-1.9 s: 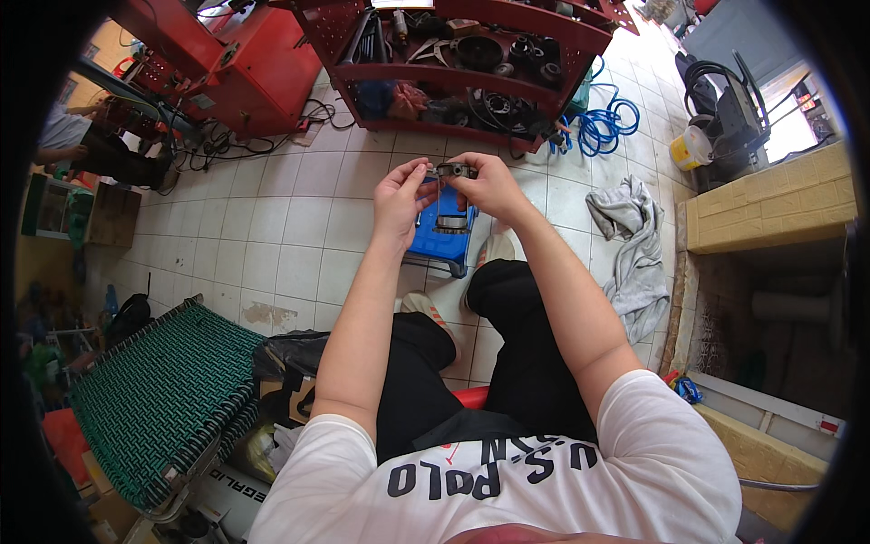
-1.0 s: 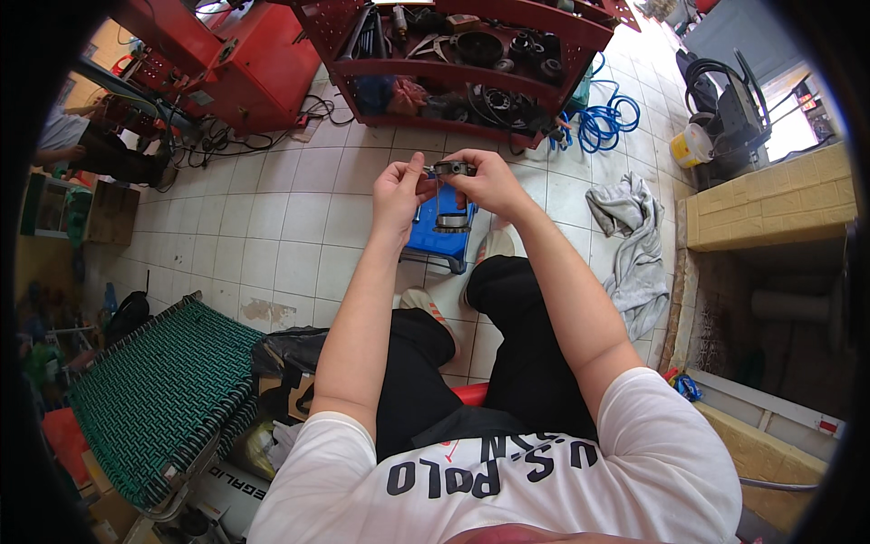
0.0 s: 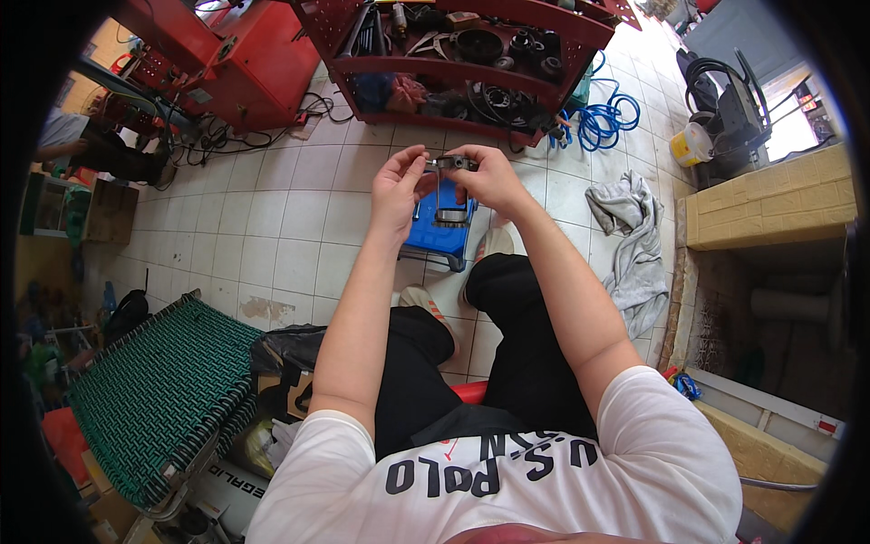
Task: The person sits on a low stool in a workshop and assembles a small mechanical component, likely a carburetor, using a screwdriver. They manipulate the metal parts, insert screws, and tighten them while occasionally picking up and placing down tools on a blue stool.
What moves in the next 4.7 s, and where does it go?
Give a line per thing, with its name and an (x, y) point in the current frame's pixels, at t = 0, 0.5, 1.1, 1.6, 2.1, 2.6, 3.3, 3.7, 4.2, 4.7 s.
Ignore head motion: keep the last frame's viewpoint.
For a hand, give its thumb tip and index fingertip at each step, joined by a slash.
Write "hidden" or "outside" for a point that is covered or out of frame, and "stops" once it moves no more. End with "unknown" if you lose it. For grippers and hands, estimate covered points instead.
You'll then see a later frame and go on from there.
left hand: (419, 156)/(419, 148) (420, 155)/(422, 151) (418, 156)/(423, 154) (420, 155)/(425, 152) (421, 157)/(423, 155) (422, 160)/(422, 157) (427, 163)/(424, 158) stops

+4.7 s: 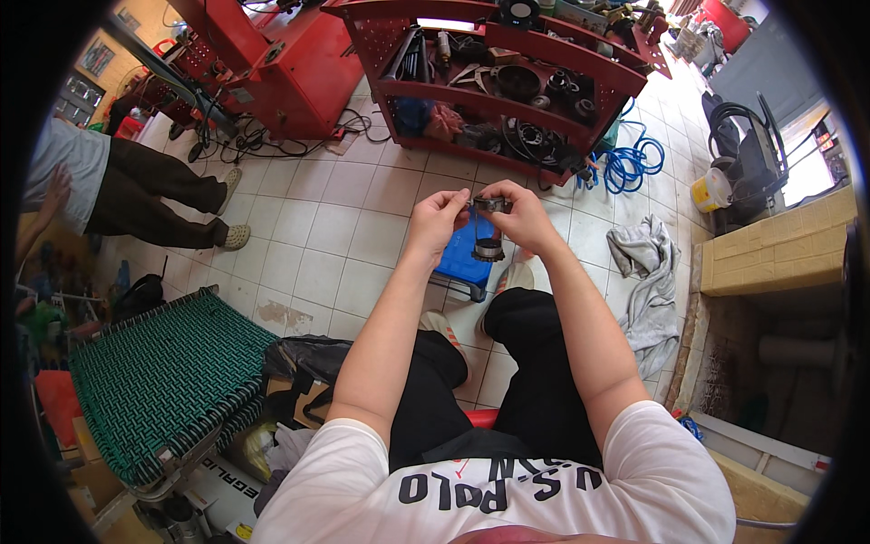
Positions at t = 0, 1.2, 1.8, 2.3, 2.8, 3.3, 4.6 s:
metal two-ring clamp assembly: (489, 224) (489, 221) (490, 219) (489, 219) (490, 221) (495, 225) (466, 218)
left hand: (464, 193)/(465, 195) (465, 192)/(464, 187) (468, 194)/(467, 189) (469, 190)/(469, 190) (471, 193)/(469, 188) (476, 195)/(471, 189) (440, 187)/(464, 202)
right hand: (484, 212)/(484, 199) (484, 209)/(487, 195) (484, 205)/(490, 190) (483, 204)/(489, 188) (484, 206)/(490, 192) (487, 208)/(488, 196) (488, 192)/(487, 184)

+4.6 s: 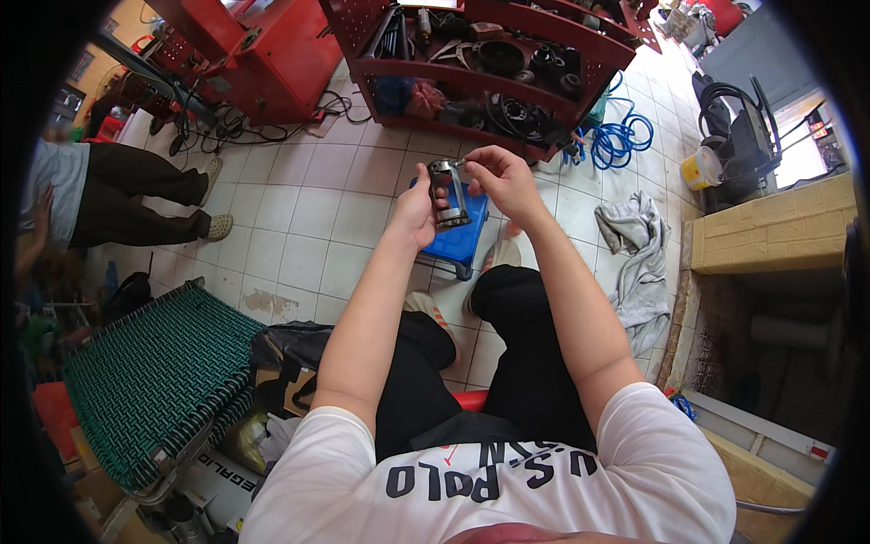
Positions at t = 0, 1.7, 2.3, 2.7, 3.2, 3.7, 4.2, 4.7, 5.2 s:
left hand: (419, 164)/(444, 179) (454, 175)/(452, 179) stops
right hand: (469, 167)/(468, 159) (473, 167)/(474, 183) (466, 172)/(466, 180) (469, 164)/(471, 191) (467, 166)/(465, 177) (465, 177)/(466, 181) (466, 173)/(465, 177) (469, 167)/(473, 190) (473, 163)/(470, 190)

